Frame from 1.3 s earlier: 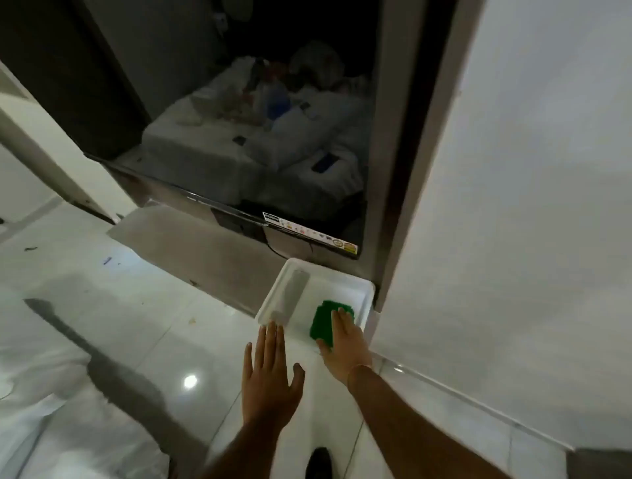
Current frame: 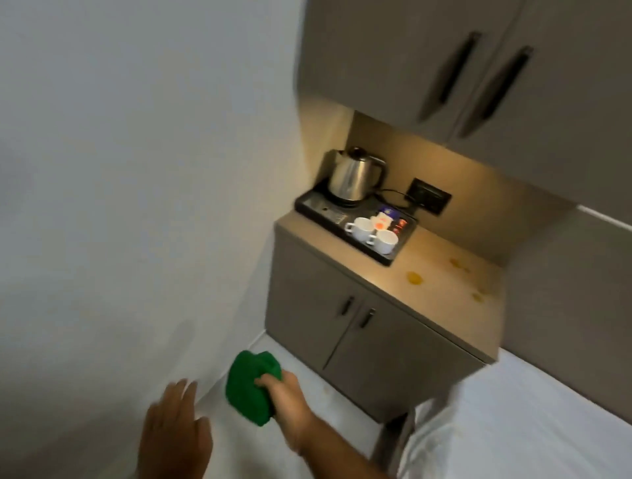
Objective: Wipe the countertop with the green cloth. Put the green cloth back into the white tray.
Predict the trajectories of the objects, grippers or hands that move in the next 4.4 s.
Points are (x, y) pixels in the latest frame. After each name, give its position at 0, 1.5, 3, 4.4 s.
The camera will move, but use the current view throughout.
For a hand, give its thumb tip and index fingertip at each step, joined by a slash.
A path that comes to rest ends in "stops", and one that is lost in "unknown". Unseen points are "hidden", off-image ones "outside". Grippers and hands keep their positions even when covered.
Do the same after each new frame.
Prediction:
green cloth: (253, 386) (460, 295) (489, 261) (240, 295)
left hand: (208, 430)/(200, 412) (388, 309)/(392, 270) (384, 308)/(383, 266) (214, 339)/(190, 306)
right hand: (253, 387)/(248, 375) (453, 313)/(456, 286) (484, 272)/(488, 259) (251, 301)/(234, 292)

